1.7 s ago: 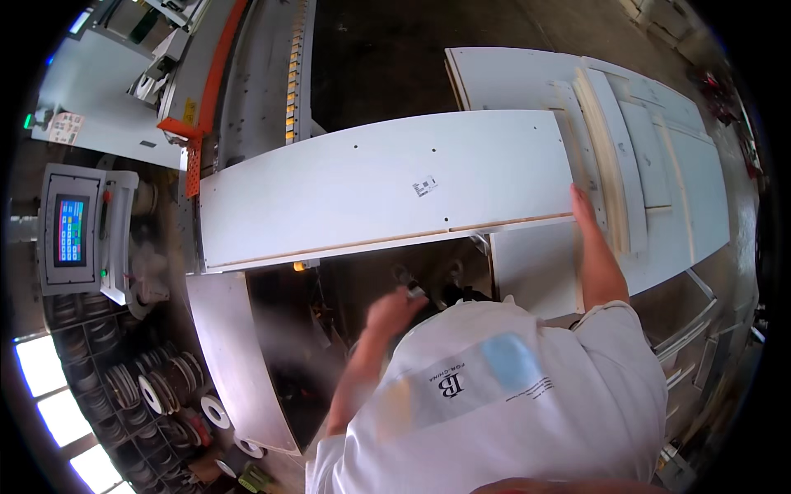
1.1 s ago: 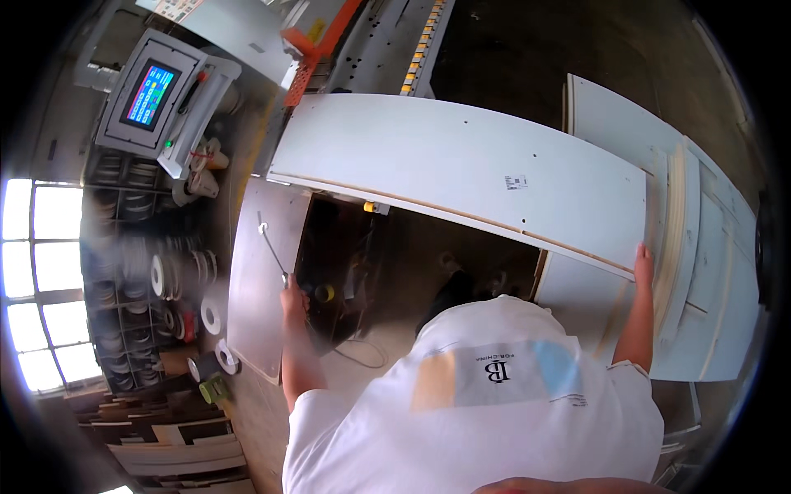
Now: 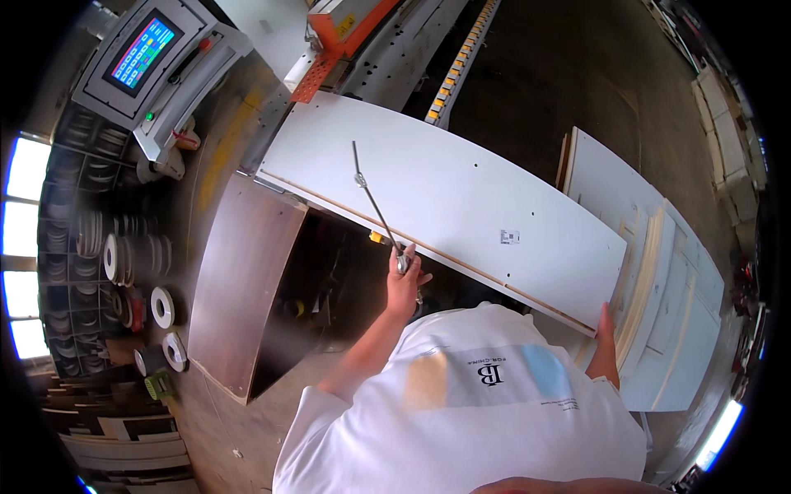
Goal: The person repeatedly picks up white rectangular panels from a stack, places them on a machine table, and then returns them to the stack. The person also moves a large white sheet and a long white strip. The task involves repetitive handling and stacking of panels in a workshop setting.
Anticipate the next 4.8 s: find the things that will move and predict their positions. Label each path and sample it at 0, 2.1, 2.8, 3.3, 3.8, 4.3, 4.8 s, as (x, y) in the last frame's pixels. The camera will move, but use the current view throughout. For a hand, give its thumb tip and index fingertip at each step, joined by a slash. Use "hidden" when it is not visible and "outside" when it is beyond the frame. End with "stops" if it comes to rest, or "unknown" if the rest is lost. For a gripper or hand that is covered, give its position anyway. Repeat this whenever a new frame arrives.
wide white grooved panel: (445, 204) (564, 12) stops
air blow gun with long nozzle: (394, 242) (164, 314) (347, 340) (501, 333) (522, 340) (502, 322) (397, 224)
narrow white strip with holes: (643, 279) (643, 279) (643, 279) (638, 283) (633, 283) (615, 272) (560, 218)
left hand: (417, 260)/(409, 245) (183, 318)/(179, 304) (380, 290)/(376, 284) (462, 337)/(451, 330) (492, 334)/(477, 320) (478, 320)/(461, 310) (376, 242)/(358, 233)
right hand: (608, 302)/(601, 305) (521, 209)/(524, 209) (565, 331)/(555, 328) (601, 328)/(611, 336) (576, 323)/(593, 326) (561, 332)/(585, 326) (555, 307)/(577, 288)

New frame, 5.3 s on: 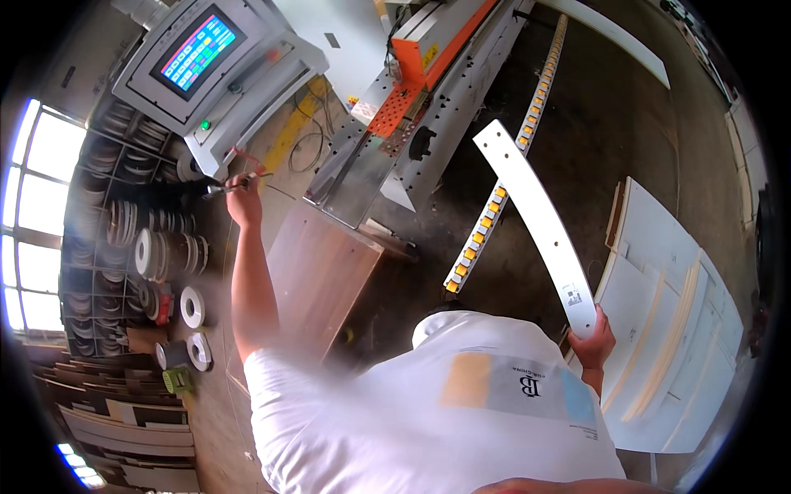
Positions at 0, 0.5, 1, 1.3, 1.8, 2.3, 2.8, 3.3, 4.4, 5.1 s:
air blow gun with long nozzle: (232, 186) (235, 168) (249, 159) stops
narrow white strip with holes: (543, 222) (503, 222) (491, 234) (480, 235) (365, 178) (365, 161) (374, 163) hidden hidden hidden
long white rectangular panel: (682, 333) (682, 333) (682, 333) (682, 333) (682, 333) (682, 333) (682, 333) (682, 333) (671, 358) (668, 344)
left hand: (257, 177)/(251, 177) (250, 163)/(249, 167) (463, 248)/(476, 231) (444, 252)/(453, 232) (363, 199)/(356, 189) (367, 167)/(363, 163) (461, 214)/(462, 207) (548, 315)/(548, 313) (542, 300)/(536, 298) (545, 300)/(542, 297)
right hand: (576, 330)/(599, 305) (573, 326)/(589, 297) (563, 328)/(574, 292) (568, 306)/(591, 268) (571, 317)/(592, 297) (540, 383)/(543, 380) (540, 390)/(533, 396) (589, 380)/(586, 380) (631, 390)/(636, 388) (638, 394)/(629, 399)

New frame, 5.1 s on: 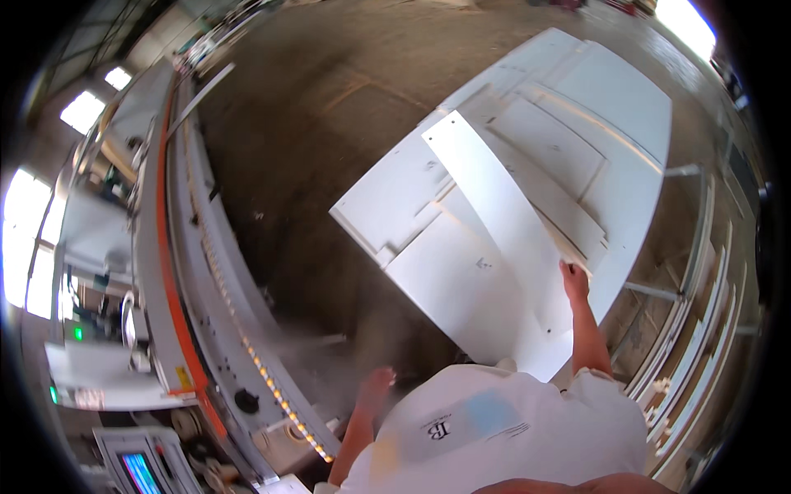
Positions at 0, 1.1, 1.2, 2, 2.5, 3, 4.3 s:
long white rectangular panel: (507, 216) (293, 379) (287, 383) (263, 361) (192, 158) stops
long white rectangular panel: (550, 198) (550, 198) (550, 198) (550, 198) (550, 198) (550, 198) (507, 191)
left hand: (390, 378)/(390, 375) (310, 390)/(320, 388) (302, 400)/(309, 401) (258, 387)/(254, 398) (253, 360)/(252, 359) (340, 358)/(343, 364) (355, 351)/(358, 354)
right hand: (560, 262)/(564, 271) (383, 330)/(393, 325) (375, 336)/(386, 331) (334, 317)/(345, 315) (348, 312)/(357, 301) (479, 254)/(486, 251) (523, 193)/(532, 192)

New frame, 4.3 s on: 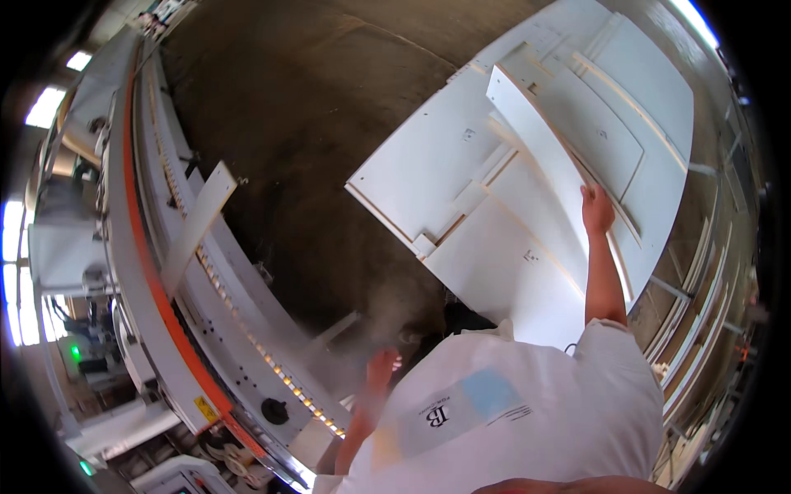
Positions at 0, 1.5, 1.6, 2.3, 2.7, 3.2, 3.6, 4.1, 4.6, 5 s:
long white rectangular panel: (562, 179) (315, 395) (310, 396) (286, 375) (167, 113) stops
long white rectangular panel: hidden (560, 181) (560, 181) (560, 181) (560, 181) (560, 181) (567, 165) (565, 176) (576, 172) (447, 237)
left hand: (394, 352)/(396, 352) (305, 416)/(305, 412) (304, 416)/(302, 419) (282, 400)/(278, 409) (270, 384)/(262, 388) (377, 361)/(381, 352) (382, 386)/(379, 380) (401, 360)/(397, 354) (399, 362)/(395, 356) (410, 308)/(409, 299)
right hand: (584, 190)/(591, 188) (410, 342)/(417, 333) (403, 346)/(410, 338) (365, 315)/(369, 313) (386, 313)/(387, 298) (518, 231)/(529, 218) (569, 203)/(588, 169) (569, 222)/(580, 188) (592, 180)/(604, 186) (501, 217)/(517, 230)

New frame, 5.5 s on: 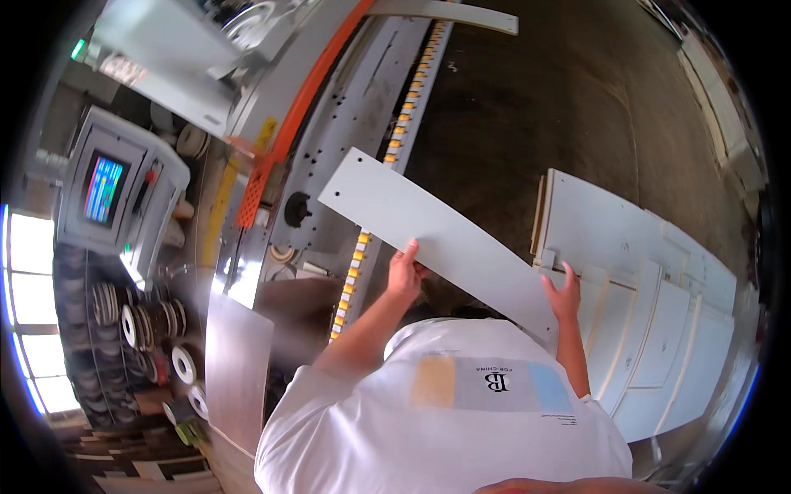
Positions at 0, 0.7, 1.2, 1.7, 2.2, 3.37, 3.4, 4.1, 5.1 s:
long white rectangular panel: (445, 241) (356, 236) (359, 219) (387, 171) outside stops
long white rectangular panel: (634, 333) (634, 333) (634, 333) (634, 333) (634, 333) (629, 335) (628, 334) (619, 327) (392, 236)
left hand: (414, 241)/(425, 240) (325, 245)/(305, 248) (322, 229)/(301, 228) (326, 184)/(317, 183) (443, 276)/(445, 270) (453, 300)/(450, 294) (454, 300)/(451, 294) (459, 296)/(457, 290) (352, 236)/(363, 234)
right hand: (546, 278)/(565, 264) (474, 291)/(477, 293) (471, 278)/(473, 280) (479, 229)/(485, 231) (549, 314)/(555, 315) (596, 358)/(618, 354) (597, 358)/(615, 354) (622, 352)/(609, 364) (537, 289)/(549, 282)

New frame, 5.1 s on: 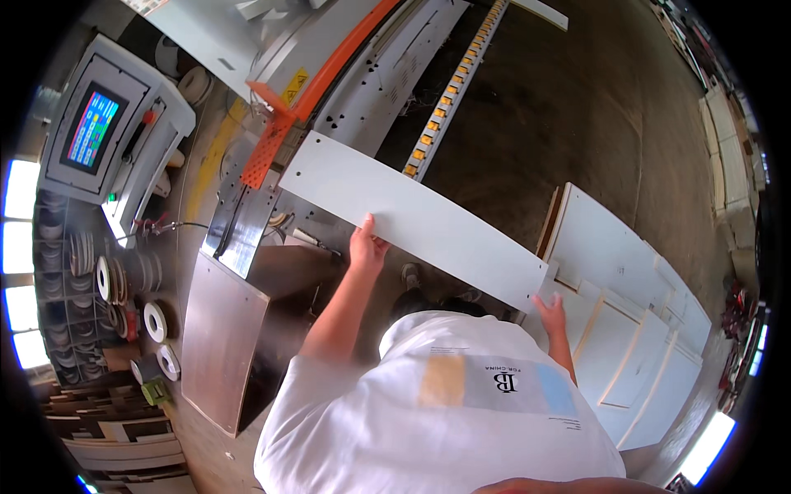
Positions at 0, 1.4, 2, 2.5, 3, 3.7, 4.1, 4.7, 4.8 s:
long white rectangular panel: (414, 222) (422, 170) (541, 33) stops
squarish white panel with holes: (639, 361) (639, 361) (639, 361) (639, 361) (639, 361) (635, 363) (655, 358) (591, 384) (576, 377)
left hand: (369, 216)/(380, 215) (341, 160)/(332, 155) (460, 217)/(460, 214) (520, 287)/(516, 283) (622, 292)/(620, 289) (633, 325)/(630, 320) (662, 326)/(659, 320) (573, 367)/(577, 373) (544, 362)/(553, 368)
right hand: (539, 296)/(551, 292) (499, 238)/(500, 237) (532, 343)/(527, 344) (569, 347)/(573, 360) (568, 340)/(572, 360) (574, 339)/(572, 358) (548, 382)/(544, 382) (551, 440)/(546, 418) (550, 429)/(539, 411)

